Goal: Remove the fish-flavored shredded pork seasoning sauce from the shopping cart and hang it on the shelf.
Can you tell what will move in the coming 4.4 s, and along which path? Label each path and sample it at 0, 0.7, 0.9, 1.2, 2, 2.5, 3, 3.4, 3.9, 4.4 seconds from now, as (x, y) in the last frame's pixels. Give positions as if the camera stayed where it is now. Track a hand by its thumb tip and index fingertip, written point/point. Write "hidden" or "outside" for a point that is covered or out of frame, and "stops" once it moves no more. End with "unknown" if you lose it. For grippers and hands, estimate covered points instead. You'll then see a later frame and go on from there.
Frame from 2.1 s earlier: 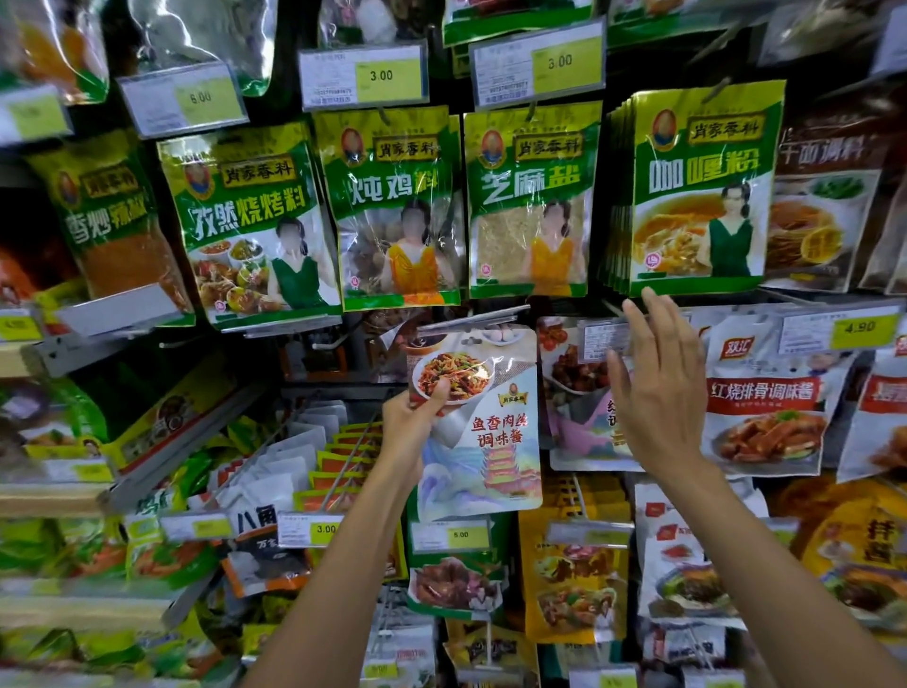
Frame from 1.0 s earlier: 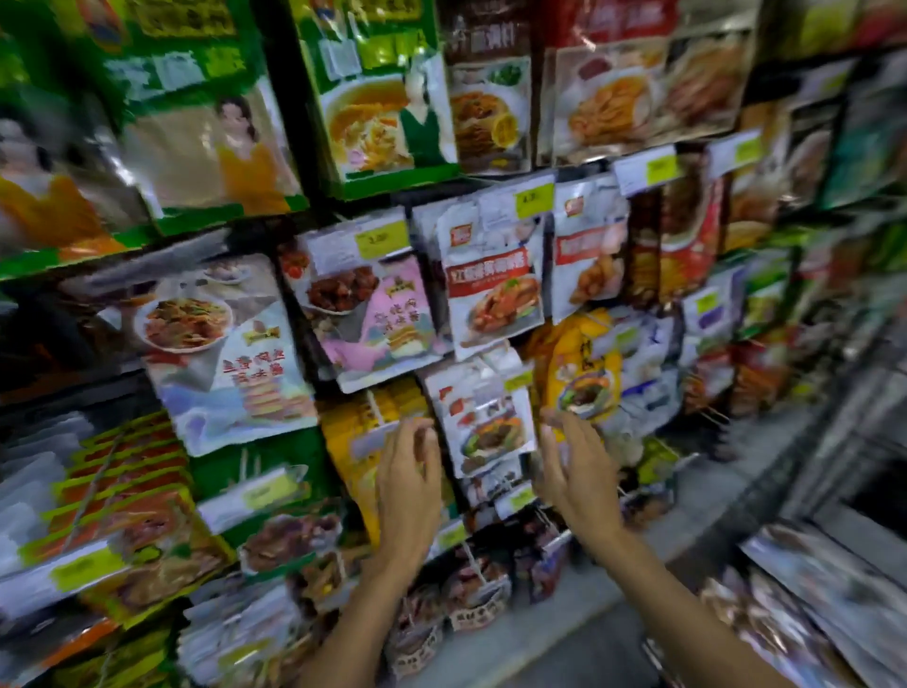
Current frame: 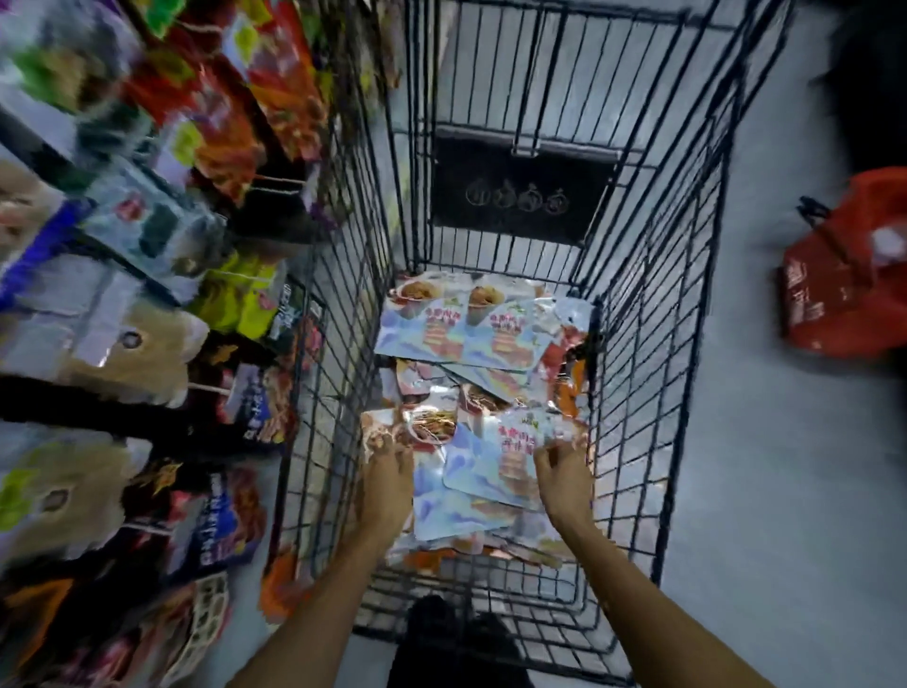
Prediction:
light blue fish-flavored pork sauce packet: (499, 447) (491, 442) (506, 446) (531, 456) hidden hidden hidden hidden hidden hidden
light blue fish-flavored pork sauce packet: (432, 475) (430, 471) (436, 457) (410, 438) hidden hidden hidden hidden hidden hidden
left hand: (404, 448)/(406, 457) (427, 442)/(426, 445) (420, 431)/(407, 425) (382, 415)/(384, 410) unknown
right hand: (538, 449)/(543, 465) (515, 435)/(517, 441) (529, 443)/(530, 444) (558, 453)/(557, 447) unknown

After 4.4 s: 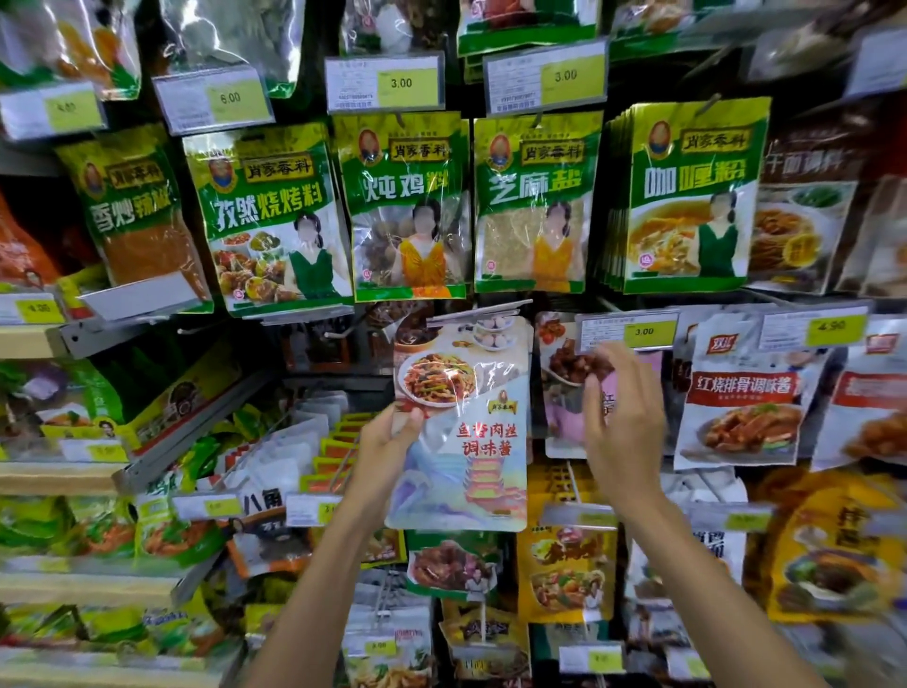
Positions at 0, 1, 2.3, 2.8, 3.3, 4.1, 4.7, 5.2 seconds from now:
light blue fish-flavored pork sauce packet: (461, 430) (479, 393) (492, 373) stops
left hand: (423, 408)/(436, 404) (441, 387)/(434, 418) outside outside outside outside outside outside
right hand: (596, 376)/(596, 349) (608, 343)/(627, 303) outside outside outside outside outside outside

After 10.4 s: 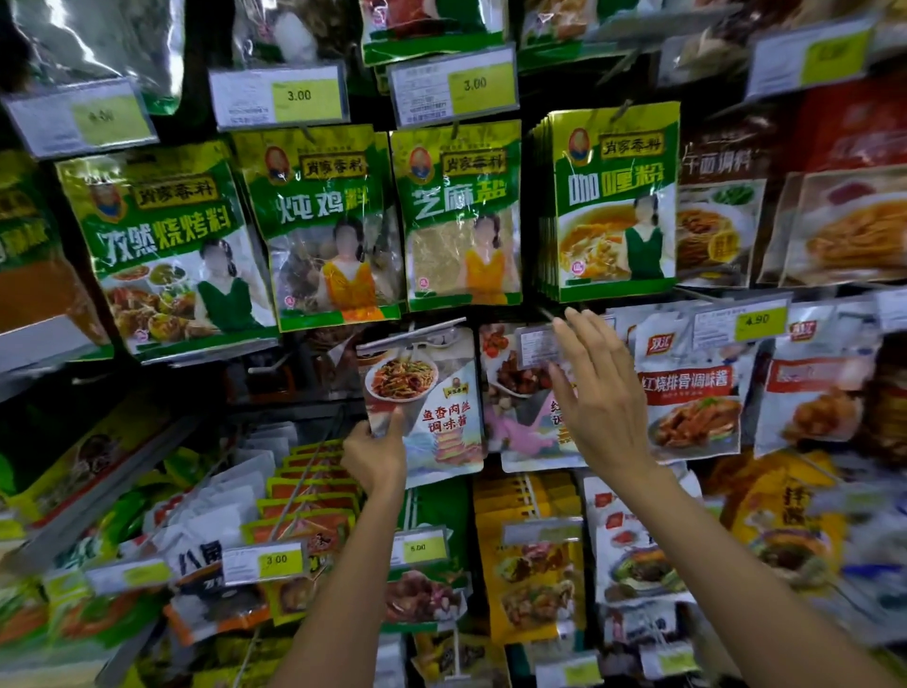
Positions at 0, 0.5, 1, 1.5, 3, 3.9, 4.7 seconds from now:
orange mapo tofu sauce packet: hidden hidden outside outside outside outside (761, 524)
left hand: (396, 412)/(392, 433) (662, 572)/(668, 573) outside outside outside outside (760, 537)/(743, 569)
right hand: (557, 357)/(567, 317) (813, 640)/(796, 620) outside outside outside outside outside

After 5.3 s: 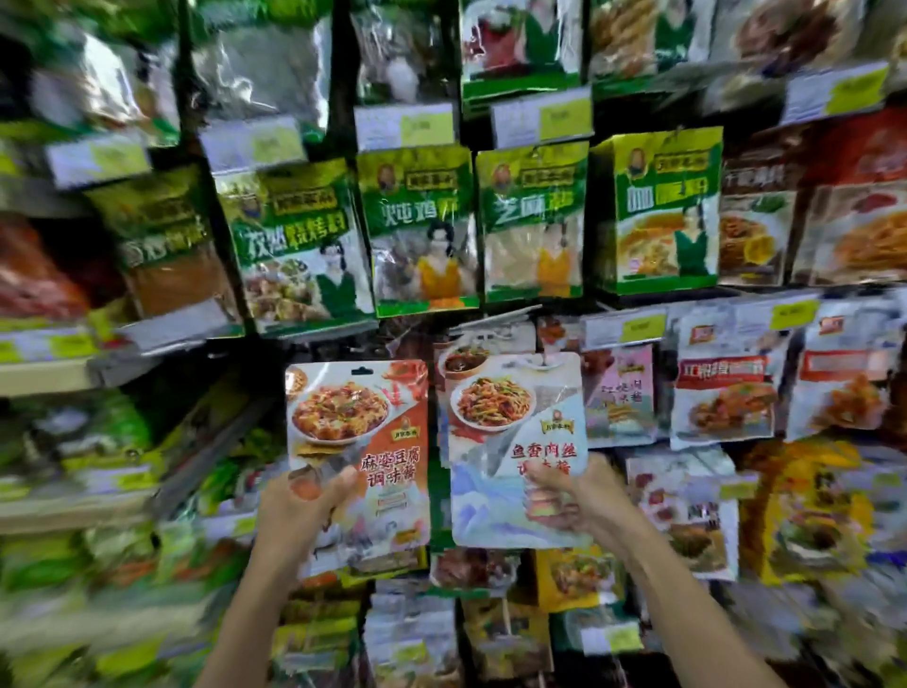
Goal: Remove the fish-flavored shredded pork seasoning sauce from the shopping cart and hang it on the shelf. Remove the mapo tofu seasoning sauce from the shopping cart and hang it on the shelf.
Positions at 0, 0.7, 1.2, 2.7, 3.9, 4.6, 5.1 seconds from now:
light blue fish-flavored pork sauce packet: (516, 450) (498, 412) (503, 401) (494, 397) stops
orange mapo tofu sauce packet: (359, 461) (332, 445) (308, 452) (358, 421) (375, 392) (385, 402) hidden
left hand: (354, 467)/(320, 513) (329, 453)/(315, 472) (305, 462)/(284, 486) (209, 211)/(214, 198) (249, 151)/(244, 115) (576, 503)/(585, 509) outside
right hand: (521, 468)/(530, 472) (504, 420)/(509, 419) (506, 413)/(514, 417) (381, 411)/(385, 410) (403, 387)/(419, 389) (695, 605)/(679, 606) outside

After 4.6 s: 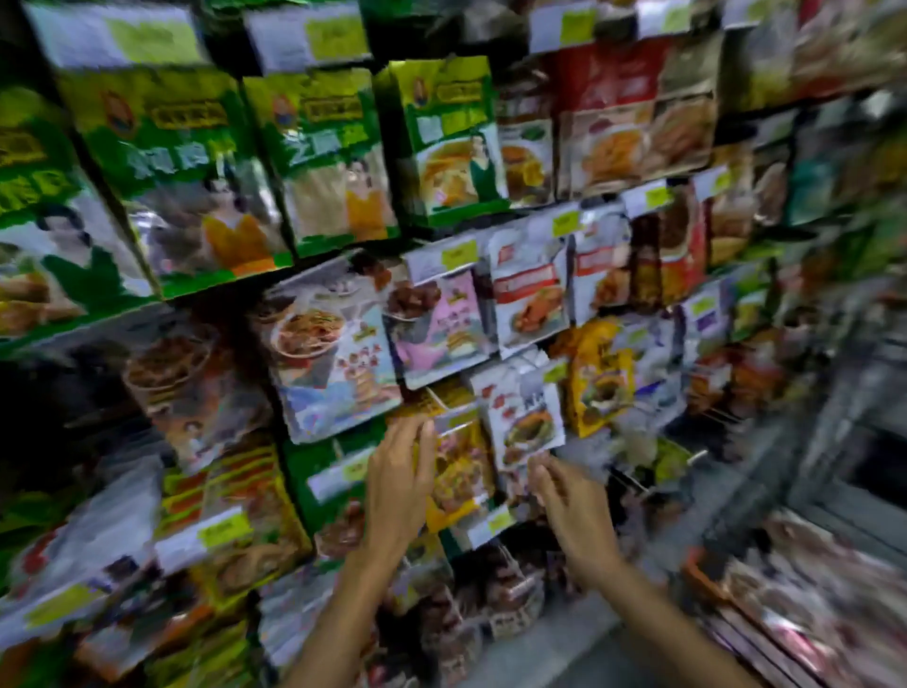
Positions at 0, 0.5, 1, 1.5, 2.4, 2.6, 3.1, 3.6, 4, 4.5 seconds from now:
orange mapo tofu sauce packet: hidden (783, 630) (783, 630) (783, 630) (784, 609) (783, 571) (688, 427) (390, 407) (48, 528) outside
orange mapo tofu sauce packet: hidden outside outside outside outside outside (831, 443) (544, 363) (285, 429) (172, 431)
left hand: (427, 425)/(437, 428) (699, 568)/(699, 585) (772, 564)/(775, 577) (777, 632)/(740, 599) (777, 615)/(772, 597) (780, 576)/(765, 565) (690, 433)/(669, 443) (388, 422)/(372, 442) (37, 545)/(25, 601) outside
right hand: (534, 468)/(524, 474) (837, 637)/(825, 642) (894, 657)/(888, 660) outside outside outside (846, 459)/(849, 466) (555, 382)/(580, 384) (304, 443)/(315, 434) (191, 437)/(201, 428)

